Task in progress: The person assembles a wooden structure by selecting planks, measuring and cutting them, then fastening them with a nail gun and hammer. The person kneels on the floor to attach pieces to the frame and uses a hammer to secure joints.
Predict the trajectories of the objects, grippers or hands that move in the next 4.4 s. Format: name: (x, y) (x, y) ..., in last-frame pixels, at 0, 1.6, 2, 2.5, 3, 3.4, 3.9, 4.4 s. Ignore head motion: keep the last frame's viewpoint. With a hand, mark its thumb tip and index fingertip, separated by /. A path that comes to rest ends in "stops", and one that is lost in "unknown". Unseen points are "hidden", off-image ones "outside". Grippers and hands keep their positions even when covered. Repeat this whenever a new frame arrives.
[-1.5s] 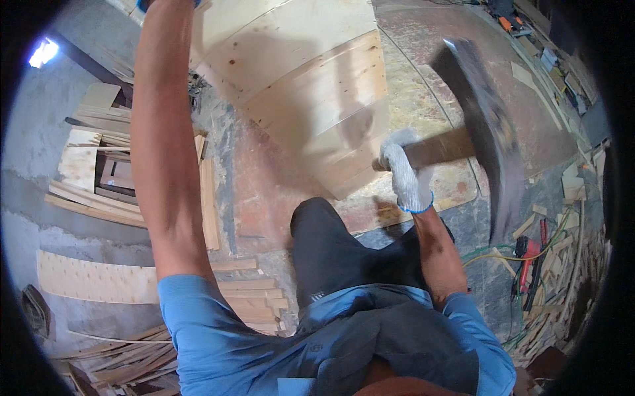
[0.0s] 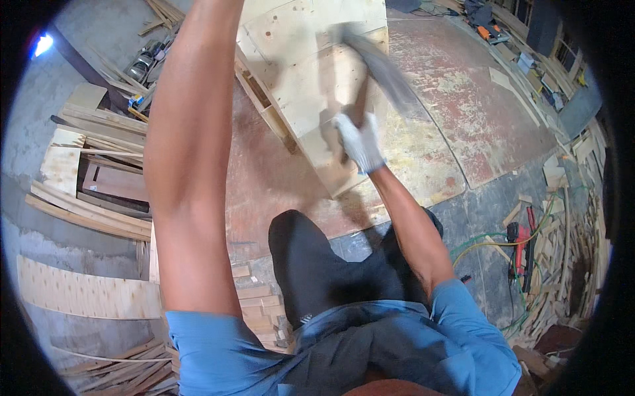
claw hammer with wooden handle: (361, 91) (345, 27) (362, 20) (406, 19) (417, 72) (493, 167) (430, 122) (345, 134)
right hand: (336, 117)/(338, 129) (335, 58)/(339, 70) (344, 42)/(346, 58) (373, 31)/(376, 44) (382, 95)/(386, 108) (423, 137)/(418, 143) (362, 132)/(358, 140) (327, 155)/(329, 167)

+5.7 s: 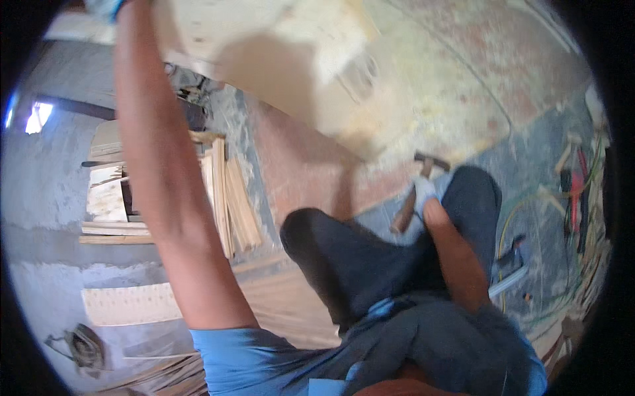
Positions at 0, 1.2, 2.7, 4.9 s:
claw hammer with wooden handle: (417, 188) (425, 199) (420, 167) (427, 134)
right hand: (409, 176)/(407, 177) (418, 188)/(418, 191) (408, 165)/(407, 171) (402, 148)/(406, 159)

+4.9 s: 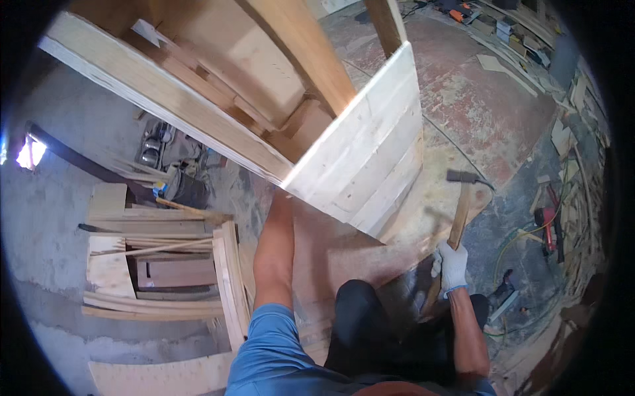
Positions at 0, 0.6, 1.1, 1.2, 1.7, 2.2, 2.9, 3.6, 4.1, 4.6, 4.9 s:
claw hammer with wooden handle: (457, 228) (499, 338) (464, 323) (439, 320) (364, 263) (448, 291) (373, 291) (316, 318) (305, 299) (300, 337) (291, 289)
left hand: (264, 148)/(273, 138) (196, 175)/(211, 168) (77, 48)/(96, 33) (93, 25)/(111, 15) outside outside outside outside outside outside outside
right hand: (441, 239)/(443, 246) (487, 337)/(487, 342) (448, 334)/(445, 346) (425, 325)/(422, 332) (342, 266)/(335, 275) (429, 271)/(417, 276) (349, 283)/(342, 284) (324, 298)/(316, 306) (318, 278)/(309, 288) (296, 311)/(294, 309) (296, 259)/(285, 258)

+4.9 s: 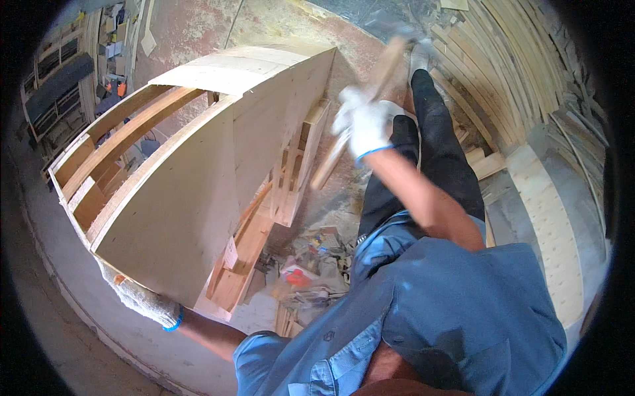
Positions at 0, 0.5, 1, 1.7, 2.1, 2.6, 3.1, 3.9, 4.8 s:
claw hammer with wooden handle: (372, 91) (318, 121) (305, 135) (319, 62) (319, 50) (335, 79) (458, 55) hidden hidden
left hand: (114, 279)/(103, 260) (118, 277)/(104, 257) (112, 276)/(99, 248) (113, 283)/(104, 257) (131, 280)/(112, 270) (118, 276)/(111, 262) (123, 275)/(116, 260) (70, 55)/(73, 61) unknown
right hand: (342, 97)/(345, 107) (302, 136)/(307, 140) (298, 163)/(302, 171) (328, 88)/(344, 94) (338, 81)/(356, 87) (354, 102)/(367, 99) (436, 52)/(449, 61) unknown

